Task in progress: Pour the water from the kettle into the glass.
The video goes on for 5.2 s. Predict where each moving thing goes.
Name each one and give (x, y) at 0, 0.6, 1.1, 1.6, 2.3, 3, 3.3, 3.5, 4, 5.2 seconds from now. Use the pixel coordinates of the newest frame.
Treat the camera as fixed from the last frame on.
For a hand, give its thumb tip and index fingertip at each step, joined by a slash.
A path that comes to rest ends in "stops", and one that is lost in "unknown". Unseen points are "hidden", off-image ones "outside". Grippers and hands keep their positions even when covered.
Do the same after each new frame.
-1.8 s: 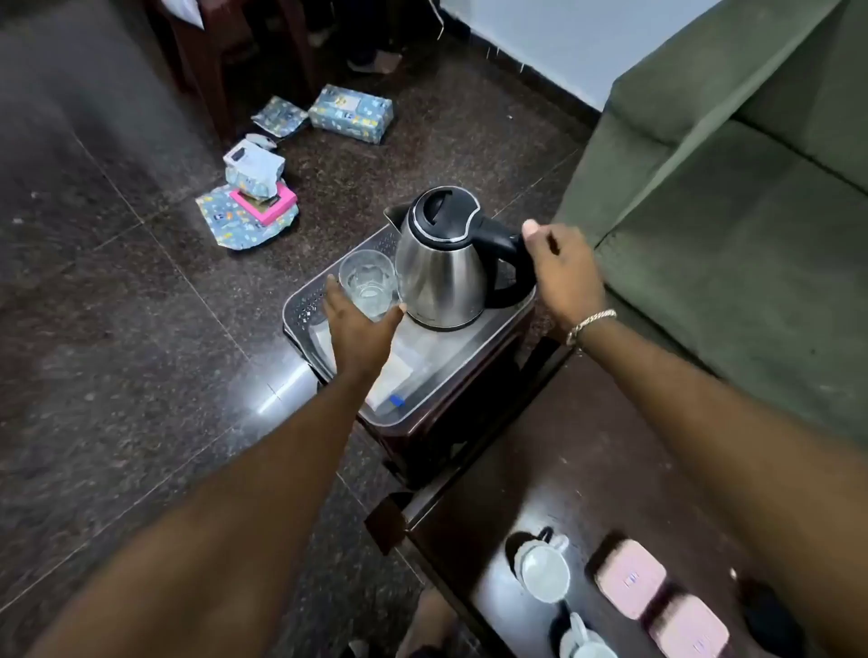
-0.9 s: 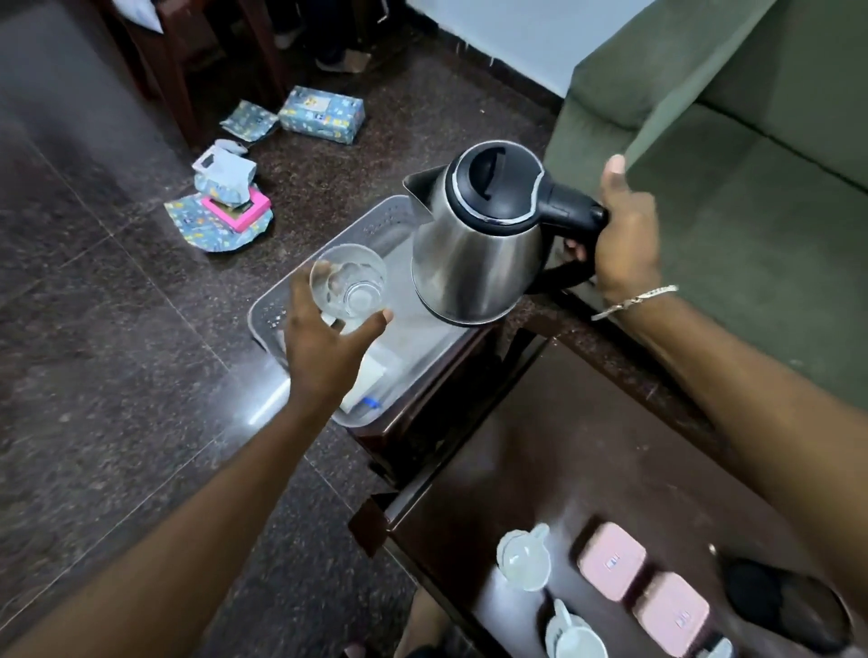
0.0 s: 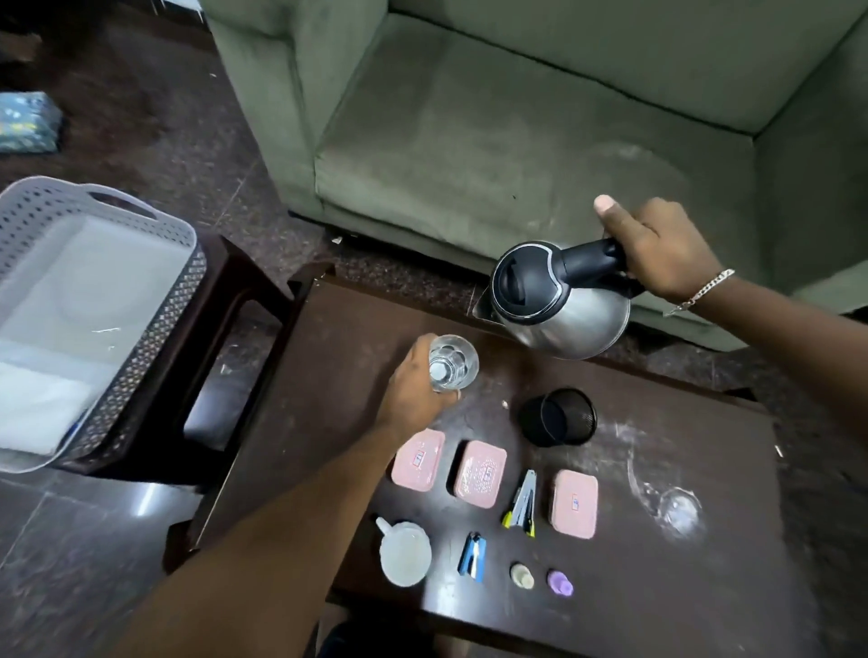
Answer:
steel electric kettle: (559, 298) (552, 312) (541, 330) (545, 339) (548, 342) (548, 344) (550, 343) (554, 343) (598, 321) (28, 195)
clear drinking glass: (450, 362) (448, 369) (452, 374) stops
left hand: (459, 398)/(442, 344) (460, 406)/(440, 355) (460, 409)/(447, 356) (456, 412)/(450, 360) (457, 411)/(448, 360) (457, 412)/(450, 361) (457, 413)/(449, 361) (456, 415)/(448, 361) (467, 404)/(438, 323) (9, 350)/outside
right hand: (598, 194)/(638, 256) (559, 223)/(614, 268) (515, 256)/(565, 287) (505, 268)/(559, 294) (500, 269)/(559, 295) (499, 274)/(558, 297) (502, 274)/(560, 298) (513, 270)/(565, 299) (623, 217)/(675, 276) (47, 37)/(101, 142)

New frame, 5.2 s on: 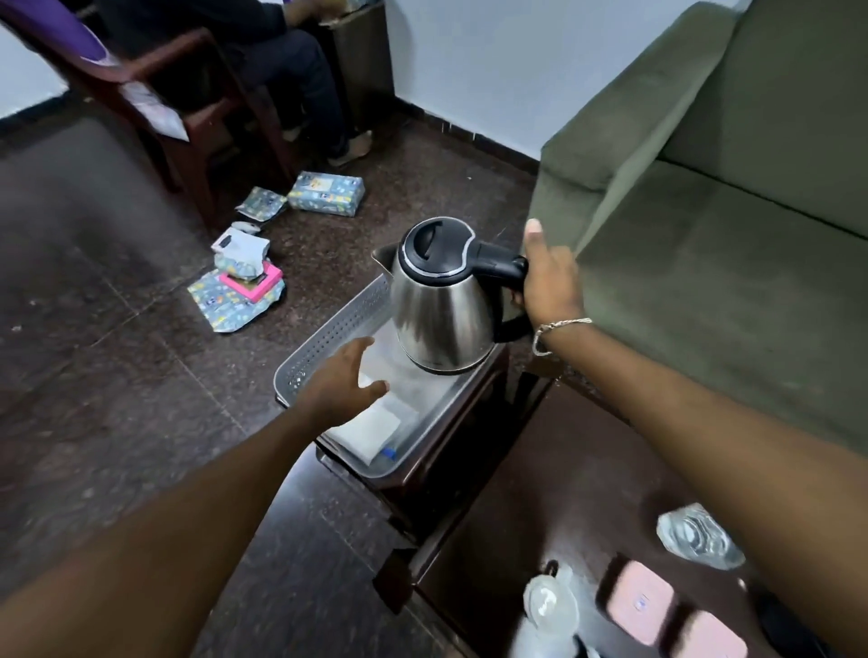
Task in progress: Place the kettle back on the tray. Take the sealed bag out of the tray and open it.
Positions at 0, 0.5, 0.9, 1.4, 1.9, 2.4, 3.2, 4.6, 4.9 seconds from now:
steel electric kettle: (445, 294) (416, 307) (421, 309) stops
clear bag with blue zip: (372, 427) (372, 427) (373, 408) (372, 407) (453, 402) (689, 445) outside hidden outside
white folded tissue: (366, 430) (366, 430) (369, 414) (367, 412) (426, 425) (667, 455) outside hidden hidden
left hand: (386, 387)/(369, 343) (355, 418)/(347, 369) (347, 438)/(354, 379) (334, 398)/(349, 385) (447, 471)/(462, 453) (654, 478)/(643, 454) outside unknown
right hand: (530, 220)/(524, 280) (477, 249)/(475, 302) (487, 256)/(483, 309) (518, 290)/(516, 293) (476, 372)/(486, 375) (703, 471)/(685, 445) outside unknown

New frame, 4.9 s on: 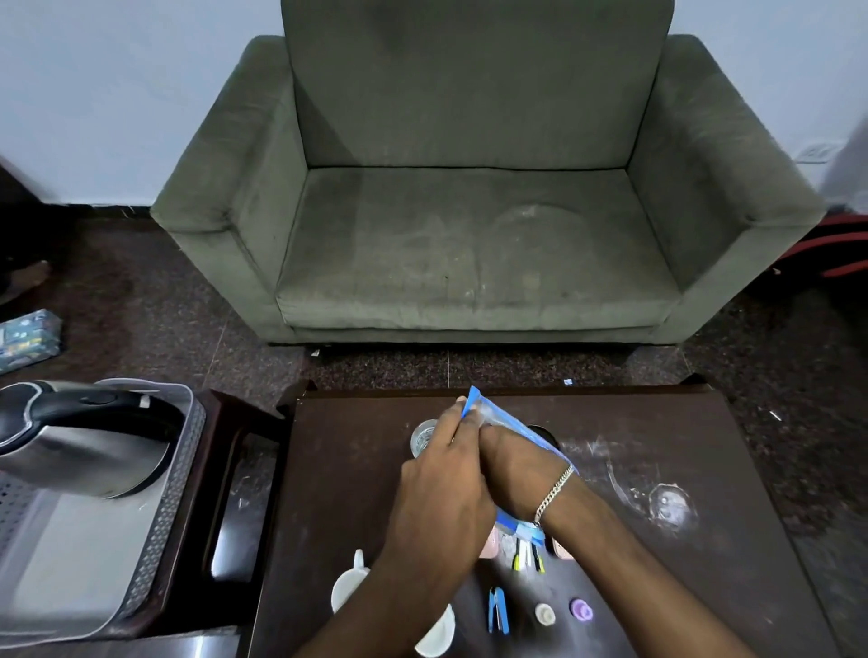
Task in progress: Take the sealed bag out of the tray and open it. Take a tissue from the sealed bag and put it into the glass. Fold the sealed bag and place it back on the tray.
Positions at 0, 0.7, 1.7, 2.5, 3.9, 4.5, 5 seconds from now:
clear bag with blue zip: (513, 454) (463, 461) (451, 486) (445, 492) (459, 439) (476, 458) (491, 463)
white folded tissue: hidden (608, 368) (546, 442) (514, 438) hidden hidden hidden
left hand: (459, 461)/(471, 391) (423, 464)/(439, 426) (399, 482)/(414, 429) (390, 482)/(405, 431) (407, 443)/(383, 417) (432, 451)/(425, 410) (440, 486)/(429, 439)
right hand: (481, 452)/(472, 450) (612, 356)/(602, 366) (546, 456)/(551, 457) (516, 434)/(527, 455) (498, 437)/(484, 440) (527, 444)/(515, 454) (540, 439)/(533, 446)

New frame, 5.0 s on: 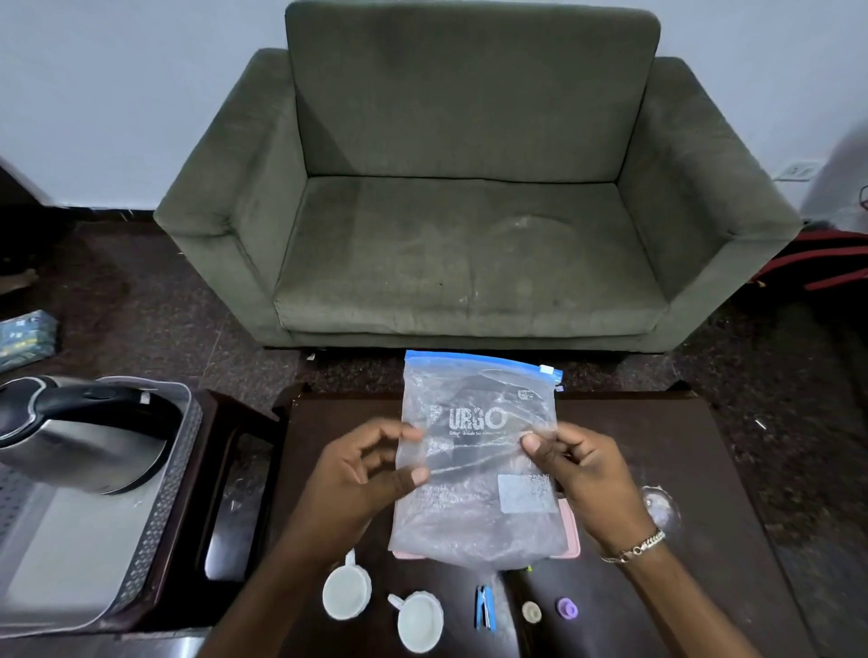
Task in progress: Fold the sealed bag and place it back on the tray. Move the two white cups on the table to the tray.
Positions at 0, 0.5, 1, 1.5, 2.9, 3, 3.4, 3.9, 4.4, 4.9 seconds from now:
clear bag with blue zip: (479, 459) (467, 452) (464, 467) (352, 472) (68, 558) (53, 558) stops
small white cup: (346, 592) (346, 592) (346, 592) (346, 592) (346, 592) (346, 592) (346, 592) (351, 588) (304, 575) (3, 545)
small white cup: (419, 621) (419, 621) (419, 621) (419, 621) (419, 621) (419, 621) (419, 621) (434, 619) (405, 590) (176, 483)
left hand: (428, 476)/(419, 432) (419, 467)/(407, 421) (395, 434)/(382, 455) (312, 469)/(308, 452) (88, 551)/(78, 533) (98, 537)/(91, 518) (305, 578)/(300, 529) (359, 636)/(365, 566) (310, 602)/(323, 552) (38, 560)/(30, 509)
right hand: (523, 433)/(518, 441) (522, 456)/(518, 414) (521, 428)/(518, 440) (397, 429)/(388, 426) (99, 551)/(105, 545) (144, 525)/(151, 510) (390, 534)/(386, 518) outside/(410, 597) (360, 621)/(365, 558) (80, 530)/(86, 466)

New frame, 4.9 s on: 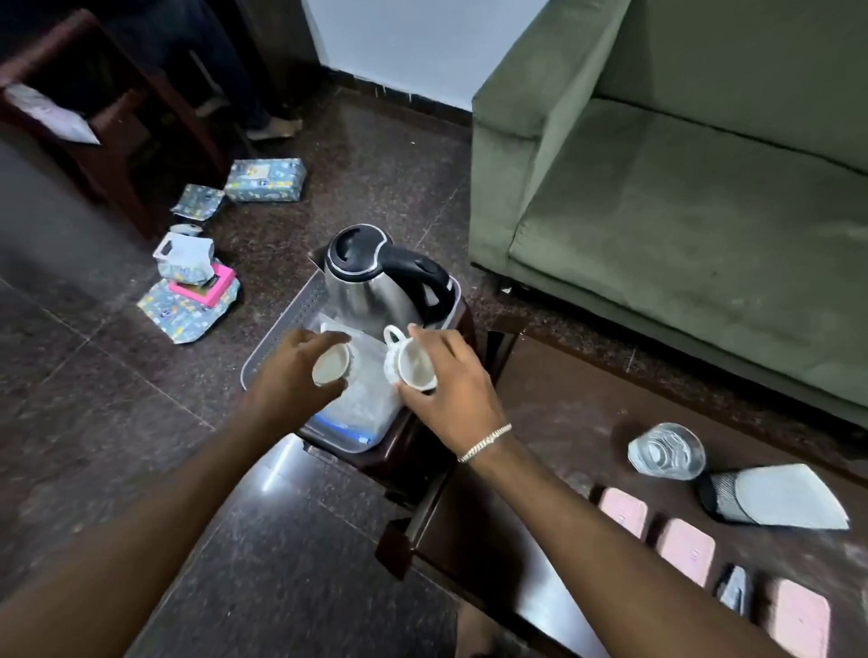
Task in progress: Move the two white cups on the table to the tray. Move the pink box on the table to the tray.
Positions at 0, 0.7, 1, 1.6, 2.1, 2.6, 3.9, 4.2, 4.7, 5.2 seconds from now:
small white cup: (330, 364) (316, 352) (316, 353) (298, 335) (326, 352) (326, 334) (317, 335) stops
small white cup: (412, 364) (406, 353) (407, 349) (356, 413) (365, 401) (390, 367) (394, 358) stops
small pink box: (623, 513) (623, 513) (623, 513) (623, 513) (623, 513) (623, 513) (623, 513) (623, 513) (621, 526) (527, 452)
small pink box: (686, 551) (686, 551) (686, 551) (686, 551) (686, 551) (686, 551) (686, 551) (686, 551) (674, 551) (588, 494)
left hand: (345, 386)/(347, 342) (327, 377)/(331, 314) (318, 377)/(336, 342) (310, 347)/(298, 299) (331, 368)/(316, 332) (330, 349)/(323, 316) (438, 390)/(425, 379) (633, 534)/(631, 485) (596, 549)/(632, 494) (512, 490)/(534, 424)
right hand: (399, 385)/(413, 330) (380, 356)/(392, 314) (381, 354)/(394, 311) (353, 424)/(350, 377) (374, 410)/(360, 379) (394, 381)/(398, 352) (598, 473)/(622, 440) (731, 602)/(752, 572) (666, 583)/(681, 513) (571, 532)/(598, 451)

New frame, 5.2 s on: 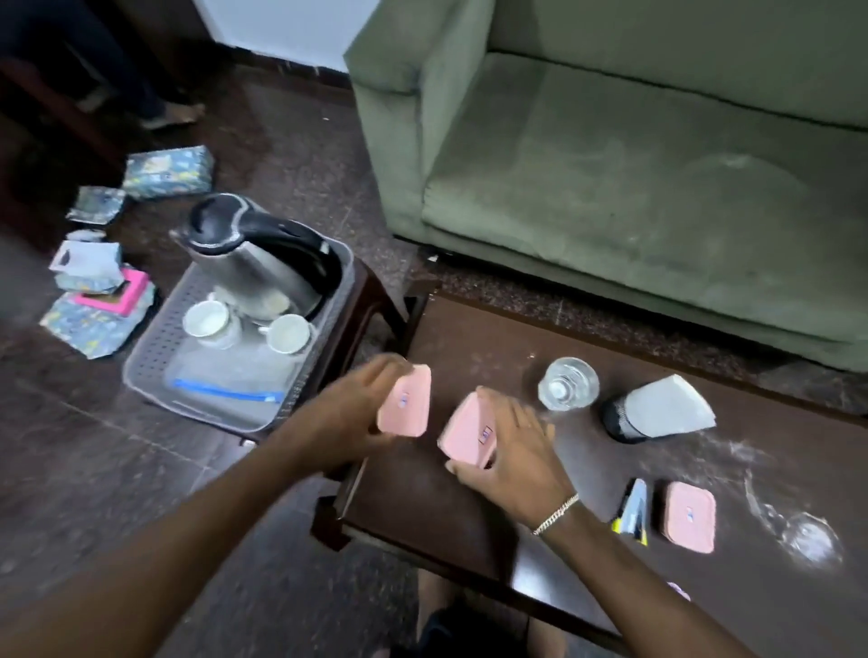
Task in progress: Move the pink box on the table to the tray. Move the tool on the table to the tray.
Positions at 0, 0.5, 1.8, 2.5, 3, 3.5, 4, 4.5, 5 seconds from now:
small pink box: (406, 400) (190, 370) (215, 387) stops
small pink box: (469, 430) (224, 377) (260, 384) stops
small pink box: (689, 517) (689, 517) (689, 517) (689, 517) (671, 507) (585, 474) (257, 370) (147, 353) (163, 356)
grey and yellow stapler: (633, 511) (633, 511) (633, 511) (633, 511) (637, 498) (524, 439) (185, 357) (89, 343) (126, 344)
left hand: (394, 439)/(410, 372) (171, 405)/(203, 345) (239, 373)/(235, 335) (603, 497)/(587, 457) (648, 516)/(619, 487) (534, 456)/(516, 447) (194, 379)/(179, 371) (103, 359)/(85, 360) (132, 363)/(119, 362)
right hand: (449, 468)/(475, 388) (197, 407)/(233, 344) (277, 392)/(283, 375) (650, 506)/(656, 483) (667, 542)/(669, 466) (569, 509)/(593, 432) (237, 416)/(258, 326) (173, 379)/(169, 371) (181, 376)/(192, 364)

